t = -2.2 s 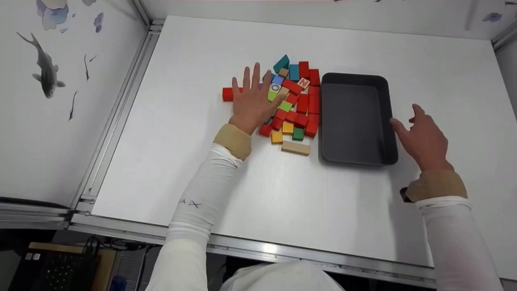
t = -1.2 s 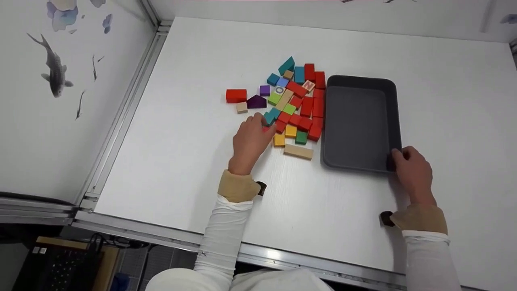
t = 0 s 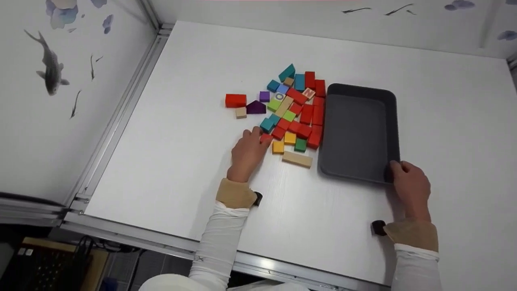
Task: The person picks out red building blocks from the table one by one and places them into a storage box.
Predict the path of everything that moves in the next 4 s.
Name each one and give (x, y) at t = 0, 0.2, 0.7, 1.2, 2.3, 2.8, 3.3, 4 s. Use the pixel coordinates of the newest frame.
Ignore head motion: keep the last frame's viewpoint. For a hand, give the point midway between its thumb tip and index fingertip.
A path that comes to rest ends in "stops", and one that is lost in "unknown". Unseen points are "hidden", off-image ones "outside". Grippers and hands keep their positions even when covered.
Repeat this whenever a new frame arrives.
small red cube: (266, 138) (265, 137) (264, 140) (261, 136) (346, 151) (368, 158) (370, 164) (371, 165)
left hand: (268, 137) (269, 137) (269, 140) (266, 140) (349, 156) (370, 162) (369, 166) (373, 165)

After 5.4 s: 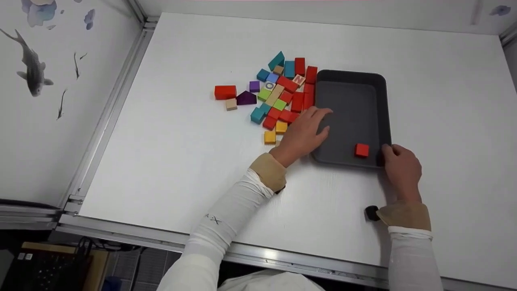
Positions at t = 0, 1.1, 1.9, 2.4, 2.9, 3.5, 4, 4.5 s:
long red block: (225, 92) (225, 92) (220, 91) (229, 95) (231, 94) (238, 78) (270, 79) (314, 94)
left hand: (333, 123) (242, 92) (238, 95) (234, 97) (232, 98) (240, 84) (273, 87) (313, 95)

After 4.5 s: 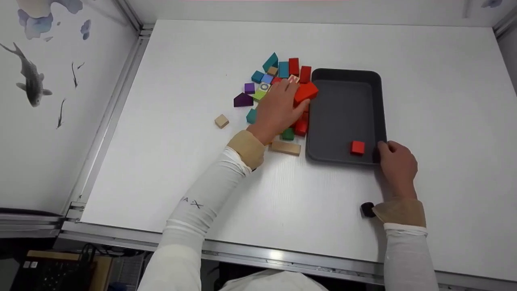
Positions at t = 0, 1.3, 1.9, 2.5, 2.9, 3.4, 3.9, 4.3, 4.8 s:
long red block: (306, 93) (342, 139) (339, 144) stops
left hand: (307, 95) (341, 142) (339, 146) (340, 147) (340, 146) (343, 146) (345, 146) (347, 143) (334, 125)

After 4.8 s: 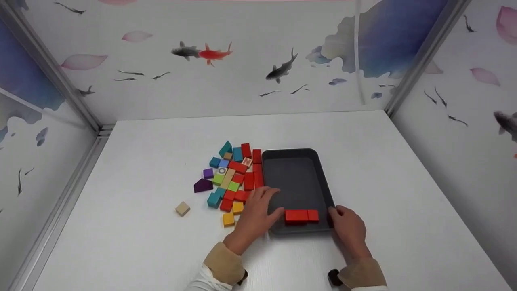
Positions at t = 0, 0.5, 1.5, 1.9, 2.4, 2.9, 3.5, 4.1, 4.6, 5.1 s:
small red cube: (226, 205) (226, 205) (227, 205) (227, 207) (227, 209) (226, 211) (223, 209) (218, 199) (232, 196) (254, 199)
left hand: (286, 199) (239, 195) (233, 203) (234, 205) (233, 208) (233, 210) (230, 208) (228, 199) (242, 196) (261, 199)

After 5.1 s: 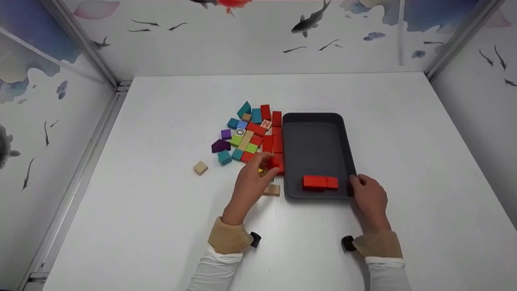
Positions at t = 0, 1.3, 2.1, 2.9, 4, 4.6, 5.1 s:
small red cube: (273, 162) (300, 182) hidden hidden (299, 182) stops
left hand: (280, 163) (306, 183) (306, 182) (306, 180) (302, 168) (284, 161) (286, 163)

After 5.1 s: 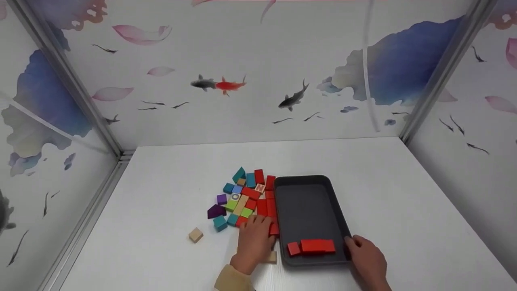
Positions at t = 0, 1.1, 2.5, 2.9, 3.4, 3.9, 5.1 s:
red rectangular block: (274, 228) (273, 235) (286, 231) (290, 232) stops
left hand: (279, 228) (277, 234) (291, 234) stops

